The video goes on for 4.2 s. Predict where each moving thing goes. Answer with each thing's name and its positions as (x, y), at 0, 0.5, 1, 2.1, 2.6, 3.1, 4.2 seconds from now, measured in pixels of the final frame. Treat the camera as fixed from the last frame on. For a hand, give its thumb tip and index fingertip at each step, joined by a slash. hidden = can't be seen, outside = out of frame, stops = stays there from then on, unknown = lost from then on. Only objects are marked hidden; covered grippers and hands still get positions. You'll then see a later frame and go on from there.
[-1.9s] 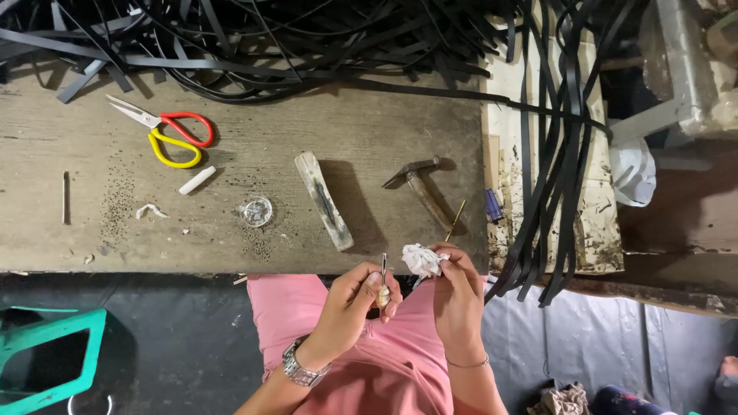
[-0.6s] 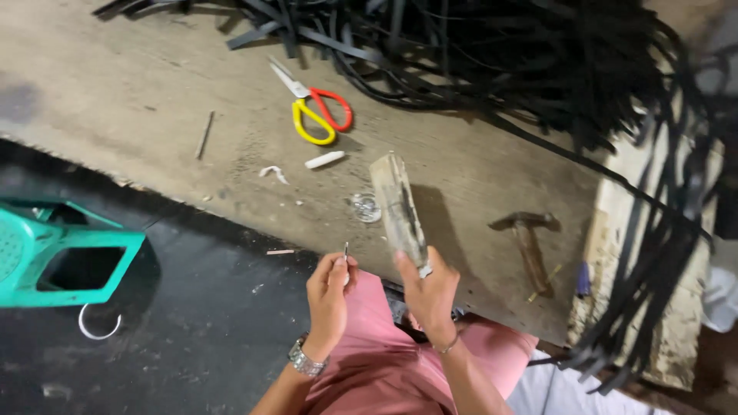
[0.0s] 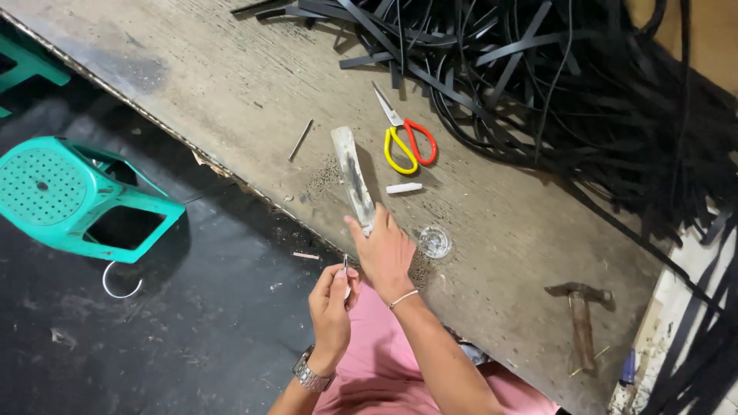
small metal punch with white wrapped top: (346, 278) (378, 276) (467, 316) (557, 404) (497, 326) (489, 325) outside
thin brass rod: (589, 361) (589, 361) (589, 361) (589, 361) (599, 357) (622, 369) hidden
left hand: (342, 272)/(357, 278) (376, 266)/(388, 274) (468, 314)/(476, 316) (564, 404)/(565, 409) (501, 321)/(499, 319) (495, 324)/(492, 319) (575, 414)/outside
right hand: (349, 219)/(377, 208) (415, 241)/(419, 216) (458, 328)/(447, 326) (524, 376)/(516, 379) (579, 368)/(583, 377) (614, 394)/(607, 396) (640, 387)/(629, 368)

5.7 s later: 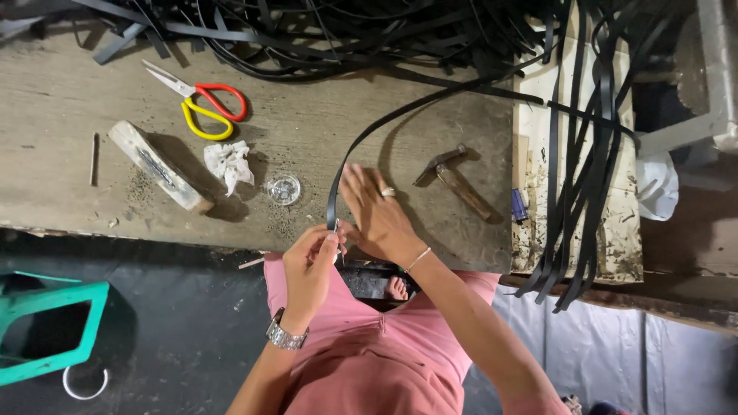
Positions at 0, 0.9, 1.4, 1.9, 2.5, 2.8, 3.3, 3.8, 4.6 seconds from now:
small metal punch with white wrapped top: (339, 241) (353, 254) (368, 258) (367, 260) (382, 266) (348, 246) (354, 250) (361, 213) (362, 214)
long black leather strap: (381, 122) (390, 120) (401, 117) (400, 119) (403, 123) (402, 123) (392, 120) (395, 116) (398, 114)
left hand: (333, 236)/(342, 239) (350, 247)/(360, 252) (363, 256)/(371, 263) (361, 259)/(369, 265) (378, 268)/(380, 276) (350, 250)/(351, 251) (352, 253)/(369, 236) (370, 221)/(367, 232) (352, 191)/(364, 212)
right hand: (338, 227)/(340, 182) (393, 308)/(386, 292) (414, 265)/(416, 251) (379, 302)/(392, 307) (382, 241)/(379, 223) (363, 261)/(377, 220) (370, 249)/(375, 215) (368, 258)/(379, 214) (369, 256)/(379, 212)

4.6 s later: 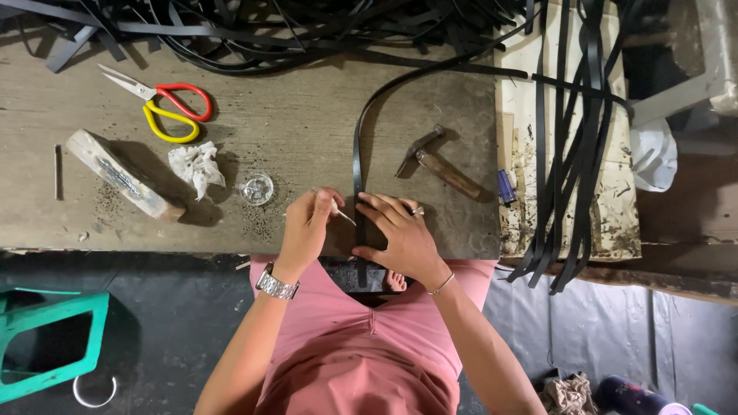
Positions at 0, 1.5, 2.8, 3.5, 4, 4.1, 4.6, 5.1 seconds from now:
small metal punch with white wrapped top: (338, 211) (353, 191) (360, 201) (363, 209) (364, 211) (365, 210) (361, 206) (342, 191)
hammer with wooden handle: (442, 168) (442, 168) (442, 168) (422, 210) (401, 218) (410, 212) (439, 179) (439, 179)
left hand: (324, 188)/(341, 208) (357, 192)/(356, 178) (366, 207)/(365, 190) (368, 215)/(368, 200) (369, 219)/(368, 204) (369, 218)/(367, 202) (370, 214)/(367, 197) (349, 188)/(346, 177)
right hand: (350, 253)/(358, 207) (353, 247)/(362, 205) (391, 209)/(388, 190) (417, 230)/(426, 229) (388, 243)/(407, 226) (405, 233)/(417, 219) (381, 218)/(379, 191) (353, 239)/(362, 202)

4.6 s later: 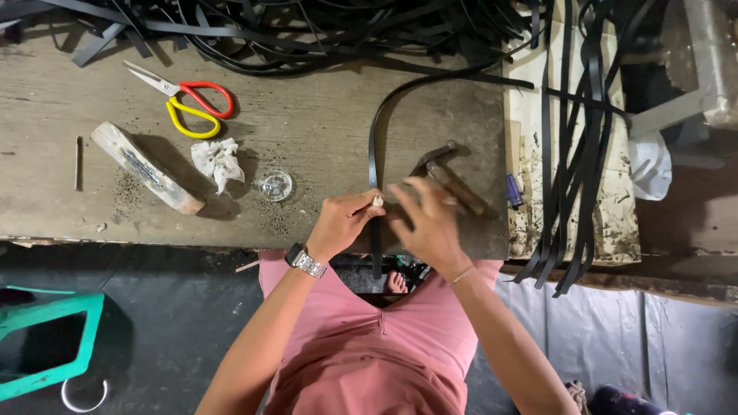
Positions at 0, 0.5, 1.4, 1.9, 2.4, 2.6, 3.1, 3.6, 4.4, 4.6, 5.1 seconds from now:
small metal punch with white wrapped top: (377, 203) (359, 188) (372, 194) (379, 204) (381, 205) (381, 206) (378, 203) (362, 188) (372, 192) (377, 198) (380, 202)
hammer with wooden handle: (451, 182) (451, 182) (451, 182) (454, 178) (455, 213) (422, 207) (452, 178) (452, 178) (452, 178) (452, 178) (425, 205)
long black leather strap: (382, 105) (386, 112) (388, 111) (388, 112) (388, 112) (388, 112) (388, 112) (391, 121) stops
left hand: (386, 211)/(383, 194) (367, 185)/(363, 175) (377, 197)/(374, 186) (383, 208)/(385, 197) (382, 207)/(385, 200) (382, 211)/(384, 199) (384, 206)/(383, 197) (363, 186)/(365, 177) (377, 198)/(374, 183) (381, 203)/(382, 192) (382, 205)/(384, 197)
right hand: (394, 217)/(393, 190) (368, 236)/(378, 199) (368, 237)/(382, 202) (446, 198)/(457, 193) (447, 238)/(453, 231) (420, 232)/(431, 211) (405, 209)/(404, 185) (374, 235)/(375, 202) (372, 236)/(380, 203) (437, 196)/(460, 174) (423, 226)/(431, 221)

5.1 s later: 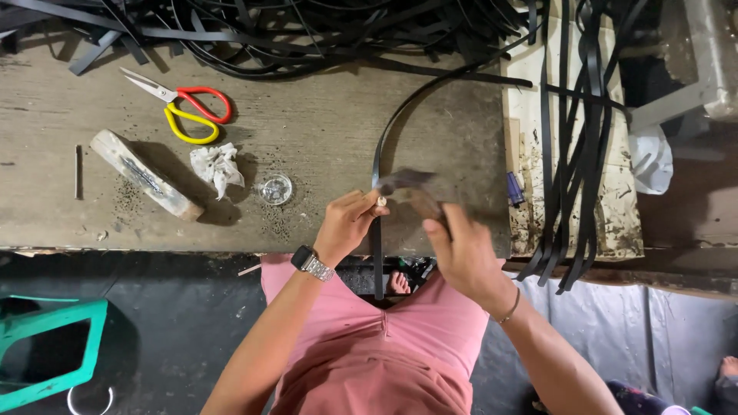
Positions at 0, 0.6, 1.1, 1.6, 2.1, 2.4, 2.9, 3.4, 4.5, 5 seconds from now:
small metal punch with white wrapped top: (381, 202) (378, 201) (375, 197) (366, 188) (368, 188) (369, 188) (368, 188) (379, 200) (380, 203) (379, 196)
hammer with wooden handle: (426, 204) (436, 188) (449, 174) (449, 174) (449, 174) (449, 174) (449, 174) (449, 174) (415, 207) (447, 175)
left hand: (382, 205)/(384, 197) (382, 206)/(383, 195) (379, 203)/(376, 190) (370, 187)/(369, 175) (373, 188)/(372, 176) (373, 190)/(372, 179) (373, 190)/(373, 181) (384, 205)/(384, 192) (382, 206)/(384, 204) (384, 202)/(382, 188)
right hand: (424, 225)/(433, 219) (434, 206)/(443, 198) (373, 221)/(382, 194) (377, 232)/(381, 204) (377, 234)/(385, 210) (378, 232)/(384, 210) (377, 232)/(384, 209) (422, 202)/(432, 175) (414, 231)/(427, 223) (410, 206)/(408, 185)

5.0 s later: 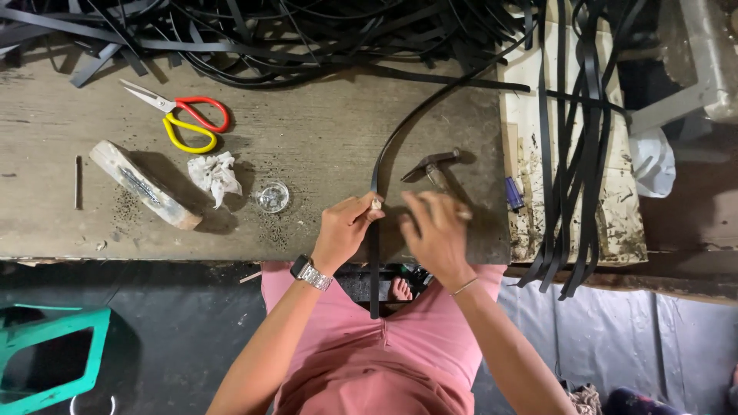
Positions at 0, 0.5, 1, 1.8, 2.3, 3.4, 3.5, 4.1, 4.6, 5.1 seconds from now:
small metal punch with white wrapped top: (376, 205) (358, 192) (363, 192) (377, 204) (379, 207) (351, 193) (337, 185) (376, 233) (367, 249) (374, 244)
hammer with wooden handle: (442, 182) (442, 182) (442, 182) (442, 180) (416, 206) (450, 196) stops
long black leather strap: (393, 135) (394, 139) (395, 141) (396, 138) (396, 138) (395, 140) (397, 137) (400, 151) (338, 140) (356, 145)
left hand: (382, 211)/(379, 196) (360, 187)/(363, 182) (364, 192)/(364, 184) (380, 207)/(380, 193) (378, 210)/(381, 193) (349, 188)/(360, 193) (330, 182)/(340, 175) (382, 237)/(385, 238) (373, 250)/(372, 245) (377, 250)/(367, 265)
right hand: (408, 214)/(405, 194) (375, 232)/(381, 209) (377, 234)/(385, 213) (443, 199)/(458, 187) (415, 228)/(426, 229) (368, 231)/(378, 196) (368, 229)/(378, 195) (388, 227)/(388, 190) (337, 192)/(333, 200) (370, 230)/(360, 215)

